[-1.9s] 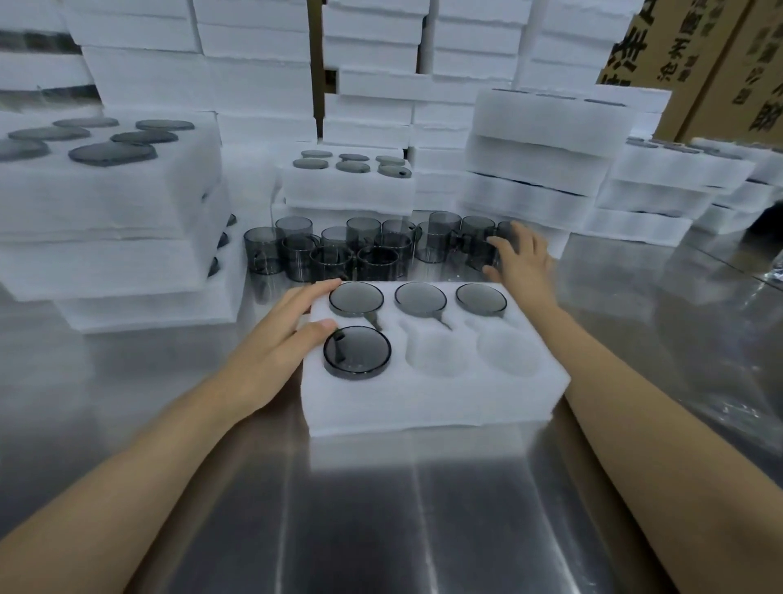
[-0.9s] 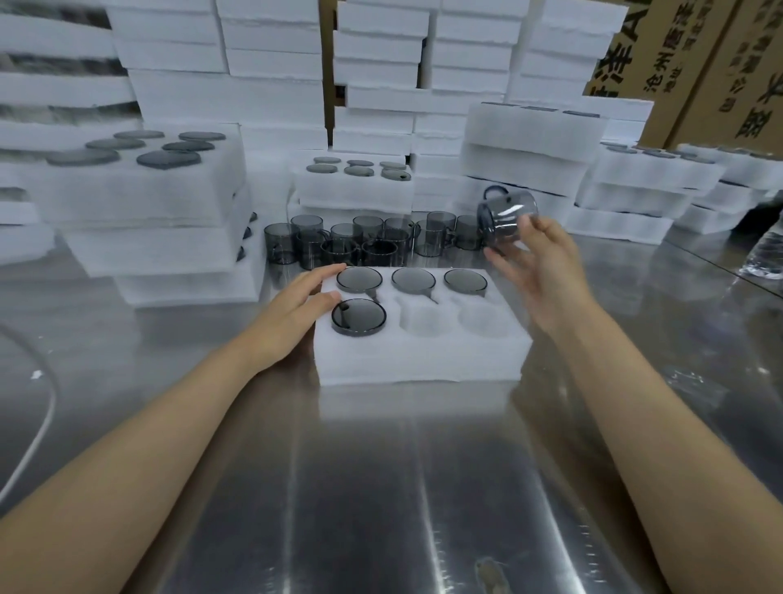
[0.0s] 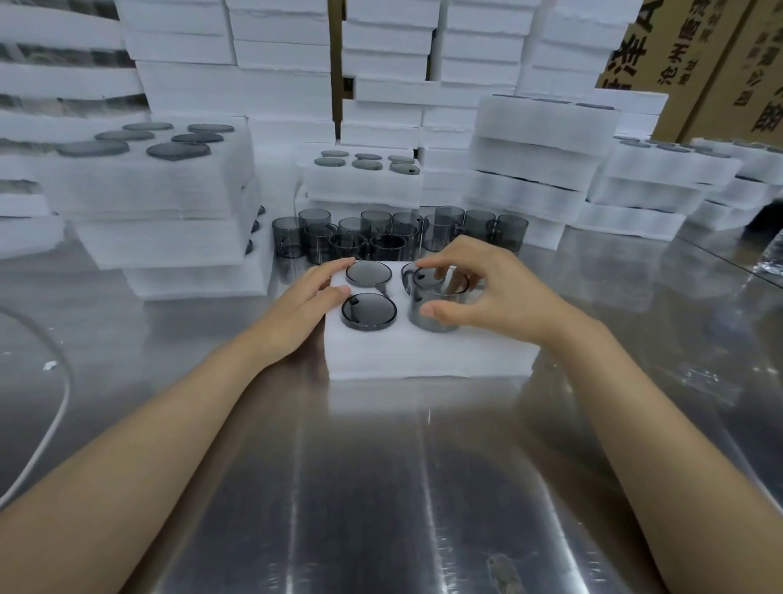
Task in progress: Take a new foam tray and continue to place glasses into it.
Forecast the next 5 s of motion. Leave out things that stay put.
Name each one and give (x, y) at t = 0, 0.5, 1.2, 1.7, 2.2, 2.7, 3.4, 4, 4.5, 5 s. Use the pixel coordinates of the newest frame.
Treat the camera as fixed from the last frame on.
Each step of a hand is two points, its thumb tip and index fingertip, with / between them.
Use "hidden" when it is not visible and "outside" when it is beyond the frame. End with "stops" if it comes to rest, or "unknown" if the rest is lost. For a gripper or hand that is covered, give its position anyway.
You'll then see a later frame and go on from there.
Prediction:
smoky glass mug: (510, 231) (510, 231) (510, 231) (506, 231) (517, 253) (518, 264) (498, 300) (496, 305) (494, 310) (491, 314)
right hand: (419, 304)/(413, 267) (405, 328)/(394, 258) (523, 260)/(508, 260) (522, 251)/(519, 215) (519, 257)/(517, 246) (504, 271)/(511, 277) (492, 294)/(488, 272) (477, 245)/(458, 220) (454, 283)/(438, 253) (481, 304)/(466, 320)

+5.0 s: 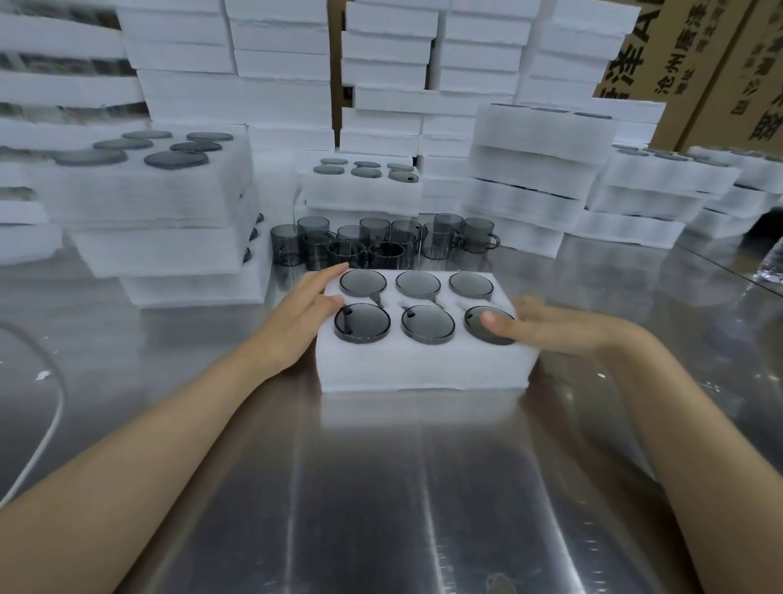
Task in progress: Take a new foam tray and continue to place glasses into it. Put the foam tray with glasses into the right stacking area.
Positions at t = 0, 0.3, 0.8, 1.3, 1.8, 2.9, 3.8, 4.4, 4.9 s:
white foam tray: (426, 329) (420, 297) (400, 145) (366, 152) stops
white foam tray: hidden hidden hidden hidden hidden (384, 285) (428, 333) (422, 328) (419, 331)
smoky glass mug: (427, 323) (415, 303) (401, 126) (363, 135) (363, 135) (363, 135) (363, 135) hidden hidden
smoky glass mug: (489, 325) (484, 288) (456, 139) (398, 139) (400, 139) (400, 139) (400, 139) hidden hidden
smoky glass mug: (477, 235) (477, 235) (477, 235) (477, 235) (477, 235) (477, 235) (475, 233) (501, 236) (373, 240)
left hand: (342, 294)/(354, 263) (321, 278)/(326, 241) (317, 283)/(322, 272) (319, 282)/(332, 278) (317, 280)/(335, 286) (269, 248)/(313, 259) (336, 289)/(353, 264) (335, 279)/(338, 265) (336, 285)/(339, 266)
right hand: (480, 315)/(464, 330) (495, 293)/(478, 241) (461, 146)/(461, 151) (418, 139)/(420, 147) (280, 195)/(260, 163) (460, 299)/(467, 294) (477, 250)/(484, 221) (501, 238)/(506, 245) (382, 246)/(381, 257)

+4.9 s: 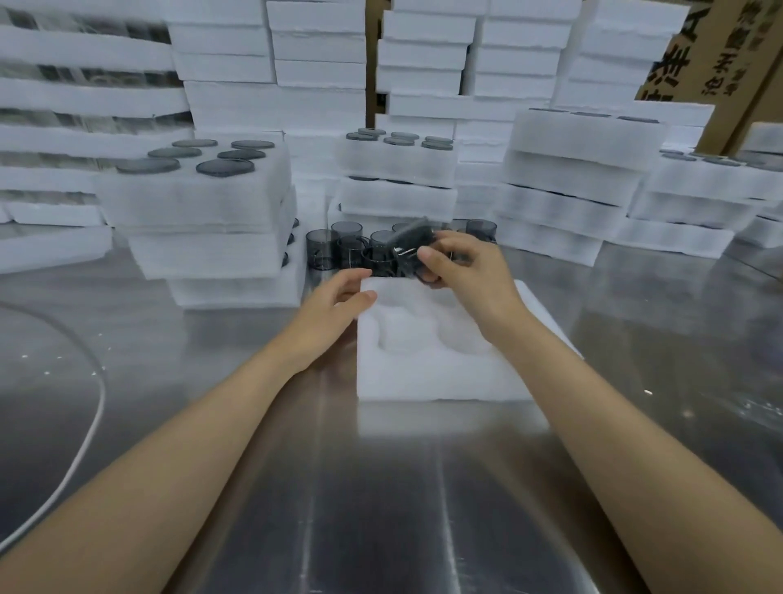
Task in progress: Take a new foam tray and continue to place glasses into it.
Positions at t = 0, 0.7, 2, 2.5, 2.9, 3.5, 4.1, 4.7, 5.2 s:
smoky glass mug: (412, 247) (393, 285) stops
smoky glass mug: (417, 263) (417, 263) (417, 263) (417, 263) (421, 263) (471, 241) (458, 253) (458, 267) (446, 266)
left hand: (372, 291)/(375, 272) (367, 278)/(379, 258) (370, 289)/(385, 283) (376, 290)/(389, 280) stops
right hand: (420, 253)/(420, 264) (408, 262)/(399, 252) (393, 293)/(387, 283) (417, 261)/(425, 278) (425, 262)/(439, 285) (477, 252)/(504, 225) (476, 256)/(469, 244) (484, 261)/(451, 246) (479, 264)/(454, 261)

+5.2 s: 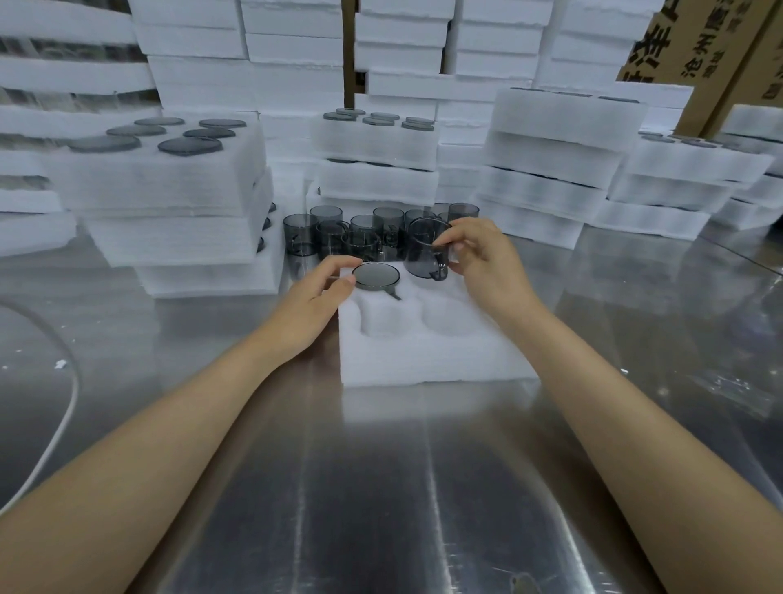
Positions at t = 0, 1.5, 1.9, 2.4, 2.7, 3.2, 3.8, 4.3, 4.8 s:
white foam tray: (436, 323) (436, 323) (444, 323) (429, 319) (423, 319) stops
smoky glass mug: (426, 249) (428, 274) (419, 273) stops
smoky glass mug: (450, 232) (450, 232) (450, 232) (449, 230) (462, 242) (516, 221) (510, 211) (511, 214) (478, 263)
left hand: (354, 275)/(368, 262) (355, 274)/(370, 262) (349, 275)/(369, 264) (331, 269)/(347, 255) stops
right hand: (460, 247)/(434, 244) (418, 266)/(425, 254) (522, 250)/(509, 246) (461, 249)/(450, 214) (465, 249)/(472, 240) (506, 243)/(506, 242) (522, 203)/(505, 223) (492, 213)/(492, 238) (477, 238)/(496, 223)

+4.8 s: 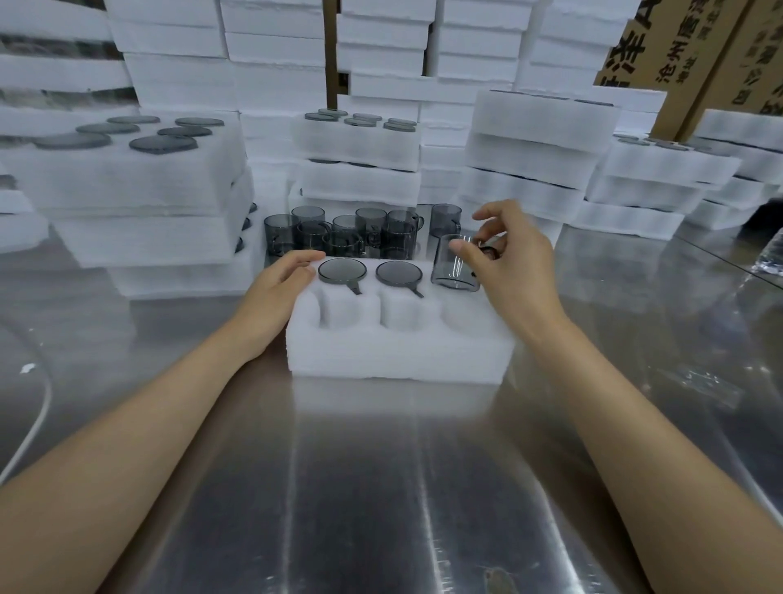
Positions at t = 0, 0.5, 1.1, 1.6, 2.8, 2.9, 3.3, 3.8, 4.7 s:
smoky glass mug: (456, 262) (450, 263) (450, 278) (440, 266) stops
smoky glass mug: (445, 220) (445, 220) (445, 220) (445, 220) (483, 240) (495, 209) (374, 247) (361, 248) (359, 255)
left hand: (311, 265)/(328, 251) (311, 265)/(328, 254) (311, 266)/(328, 252) (308, 267)/(329, 253) (314, 271)/(331, 255) (324, 278)/(340, 254) (323, 278)/(325, 252) (338, 290)/(334, 246) (327, 308)/(350, 256)
right hand: (455, 238)/(473, 222) (442, 263)/(445, 259) (438, 293)/(440, 262) (497, 255)/(482, 249) (485, 249)/(494, 251) (496, 229)/(508, 227) (403, 261)/(378, 231) (351, 265)/(365, 225) (353, 281)/(357, 219)

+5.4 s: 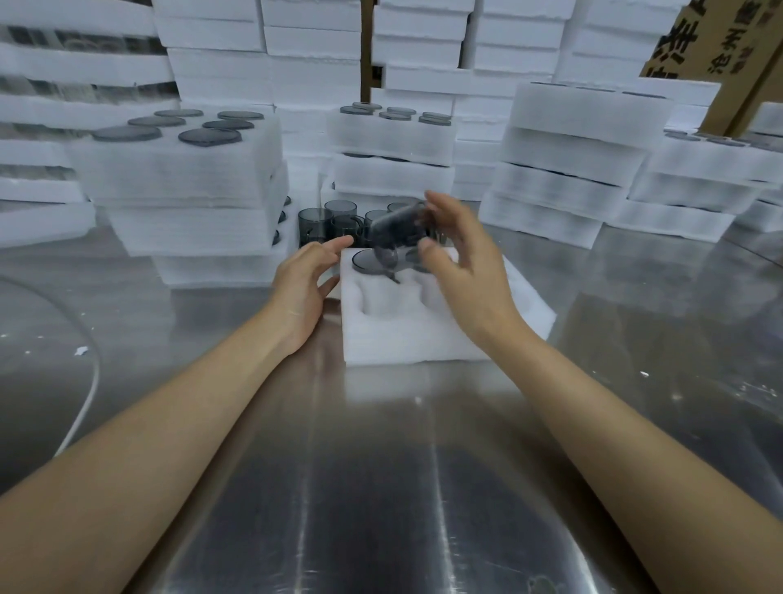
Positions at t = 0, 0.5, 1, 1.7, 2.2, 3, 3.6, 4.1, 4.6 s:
smoky glass mug: (403, 236) (409, 243) (383, 284) (382, 290) (378, 303) stops
smoky glass mug: (434, 220) (434, 220) (434, 220) (434, 220) (434, 220) (434, 220) (459, 221) (551, 241) (494, 231)
left hand: (337, 261)/(335, 264) (357, 265)/(360, 238) (346, 289)/(357, 247) (362, 260)/(359, 234) (355, 283)/(358, 237) (355, 286)/(356, 238) (349, 288)/(356, 237) (361, 283)/(364, 238) (376, 277)/(367, 235)
right hand: (422, 239)/(420, 196) (405, 246)/(415, 204) (386, 292)/(391, 294) (371, 319)/(358, 251) (377, 356)/(353, 273) (523, 238)/(511, 233) (465, 239)/(461, 219) (541, 252)/(541, 260) (464, 232)/(474, 232)

